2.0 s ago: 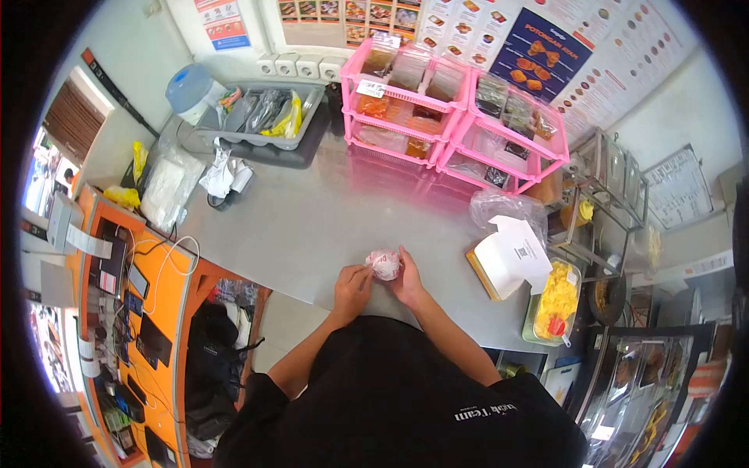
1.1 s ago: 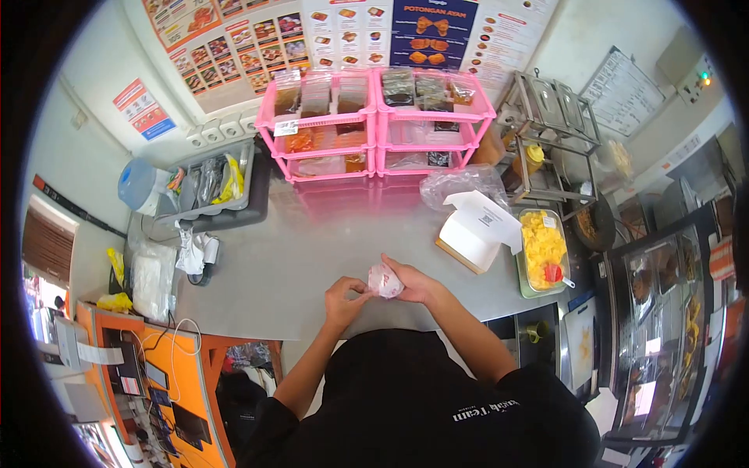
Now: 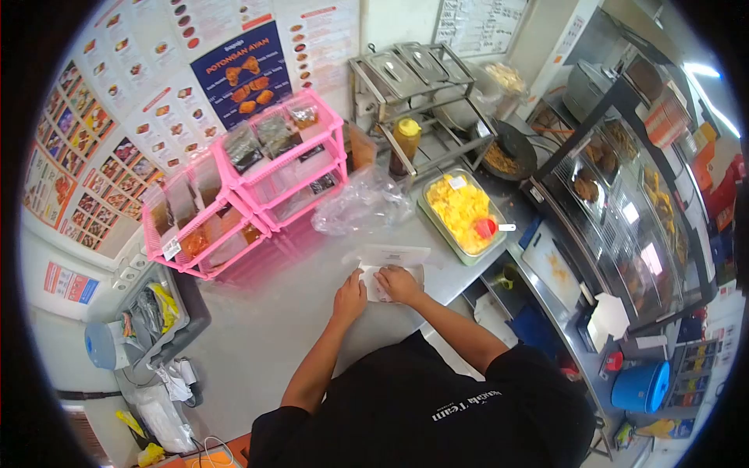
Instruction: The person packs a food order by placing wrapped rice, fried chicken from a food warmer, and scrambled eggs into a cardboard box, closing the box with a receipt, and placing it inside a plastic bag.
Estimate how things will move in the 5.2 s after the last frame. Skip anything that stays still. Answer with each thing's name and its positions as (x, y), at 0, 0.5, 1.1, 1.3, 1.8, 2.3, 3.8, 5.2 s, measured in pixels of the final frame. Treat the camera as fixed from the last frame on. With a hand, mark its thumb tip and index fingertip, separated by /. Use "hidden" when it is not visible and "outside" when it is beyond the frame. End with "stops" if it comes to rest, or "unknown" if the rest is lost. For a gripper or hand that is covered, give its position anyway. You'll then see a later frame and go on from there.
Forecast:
paper-wrapped rice ball: (377, 282) (374, 304) (368, 305) (366, 318) (372, 314) stops
white cardboard meal box: (392, 275) (387, 291) (387, 294) (385, 305) (385, 300) stops
left hand: (366, 284)/(361, 272) (371, 312)/(354, 293) (359, 307)/(354, 299) (353, 319)/(348, 313) (359, 313)/(351, 308) unknown
right hand: (377, 276)/(382, 277) (380, 303)/(378, 288) (380, 301)/(375, 293) (377, 314)/(371, 306) (488, 131)/(481, 133) unknown

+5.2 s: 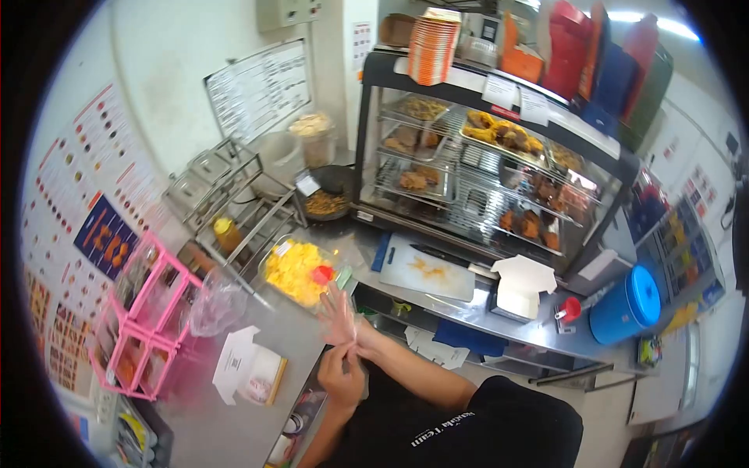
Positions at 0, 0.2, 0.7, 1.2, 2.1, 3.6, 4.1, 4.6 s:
sliding glass warmer door: (421, 158) (421, 158) (421, 158) (421, 158) (421, 158) (421, 158) (406, 150) (424, 157)
left hand: (349, 348)/(347, 344) (373, 323)/(371, 320) (343, 241)/(333, 234) (333, 225)/(332, 225) (380, 219)/(368, 215) (400, 238)/(398, 236) (363, 260)/(358, 258) (315, 395)/(324, 397)
right hand: (349, 292)/(331, 285) (372, 266)/(355, 262) (389, 216)/(353, 216) (370, 196)/(350, 213) (389, 183)/(359, 185) (400, 182)/(371, 181) (355, 159)/(356, 154) (382, 167)/(388, 163)

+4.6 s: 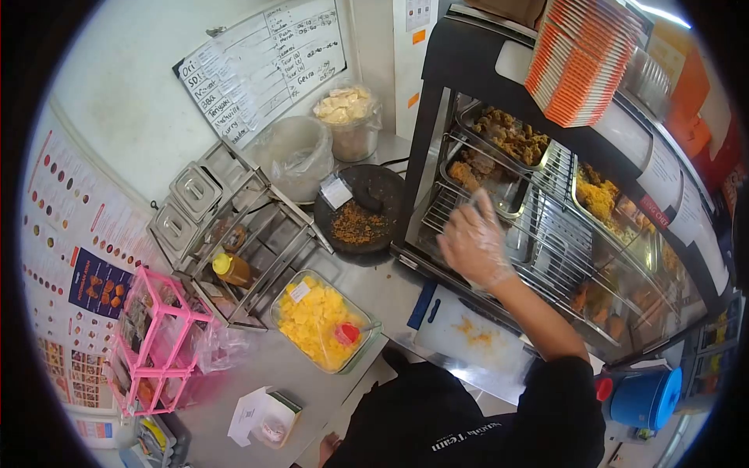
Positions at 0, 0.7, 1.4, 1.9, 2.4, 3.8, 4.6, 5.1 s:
fried chicken piece: hidden (495, 173) (506, 163) (494, 200) (329, 336) (266, 413) stops
sliding glass warmer door: (509, 216) (606, 289) stops
left hand: (329, 431)/(337, 433) (313, 448)/(306, 453) (316, 453)/(305, 460) (312, 454)/(310, 454) (289, 446)/(303, 443) (273, 435)/(261, 427) (286, 443)/(278, 449) (295, 428)/(287, 435)
right hand: (445, 239)/(454, 231) (521, 262)/(527, 256) (501, 170)/(513, 154) (505, 206)/(510, 189) (329, 348)/(329, 316) (267, 419)/(264, 406) (529, 159)/(533, 152) (518, 177)/(532, 169)

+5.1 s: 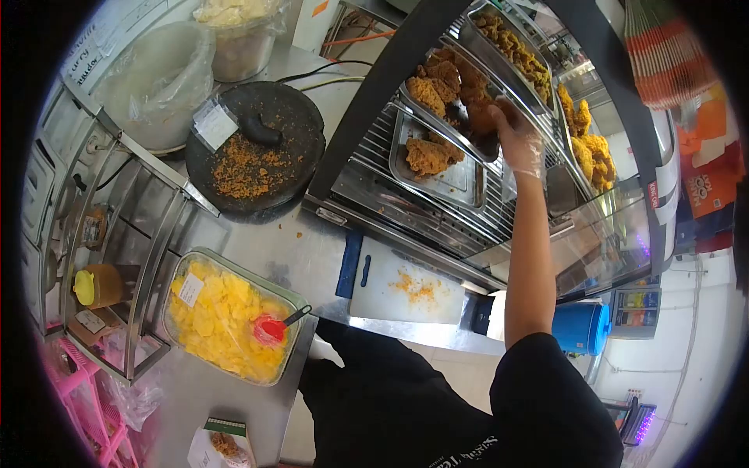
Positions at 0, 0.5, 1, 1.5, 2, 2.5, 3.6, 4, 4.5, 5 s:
fried chicken piece: (481, 115) (484, 166) (246, 439) (232, 429) (232, 446) hidden (234, 442) stops
fried chicken piece: hidden hidden hidden hidden hidden hidden hidden hidden (445, 75) (490, 121)
left hand: (252, 442)/(249, 451) (252, 445)/(248, 455) outside outside outside outside (236, 452)/(224, 453) (240, 462)/(230, 467) stops
right hand: (493, 111)/(505, 104) (518, 189)/(498, 180) (256, 448)/(258, 448) (249, 453)/(247, 441) outside/(215, 459) outside/(220, 466) (471, 91)/(482, 75) (444, 78)/(454, 58) (435, 77)/(448, 67) (499, 143)/(505, 125)

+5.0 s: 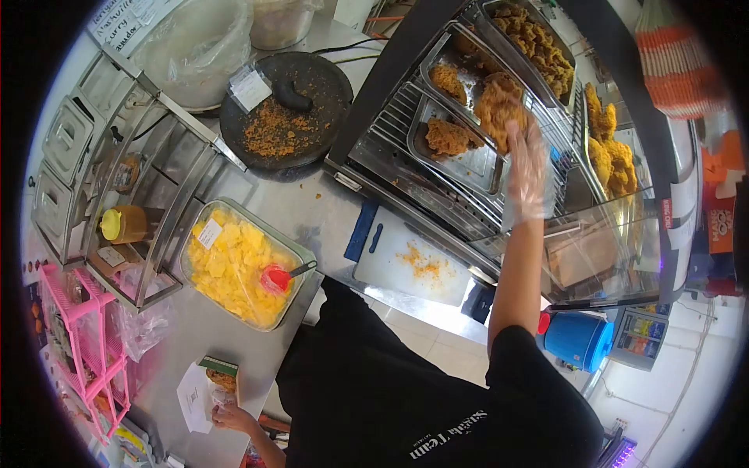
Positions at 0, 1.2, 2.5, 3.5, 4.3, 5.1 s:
fried chicken piece: (500, 108) (485, 96) (210, 385) (216, 386) stops
left hand: (223, 404)/(214, 408) (224, 400)/(212, 407) (227, 413)/(210, 410) (244, 449)/(218, 443) (259, 248)/(260, 250) unknown
right hand: (508, 131)/(521, 115) (501, 91)/(508, 79) (218, 411)/(200, 405) (204, 397)/(197, 388) (277, 285)/(260, 255) unknown

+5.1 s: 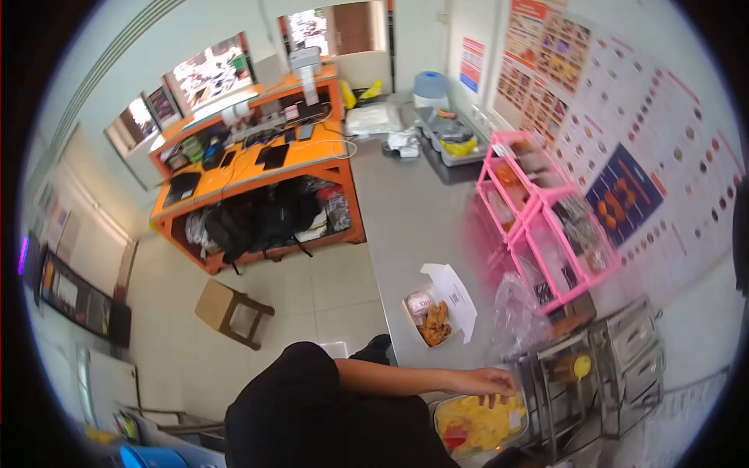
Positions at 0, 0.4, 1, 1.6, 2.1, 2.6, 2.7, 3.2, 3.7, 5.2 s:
red scoop with metal handle: (454, 436) (454, 436) (455, 436) (461, 429) (461, 419) (452, 419) (450, 419) (461, 427) (449, 424) (452, 427)

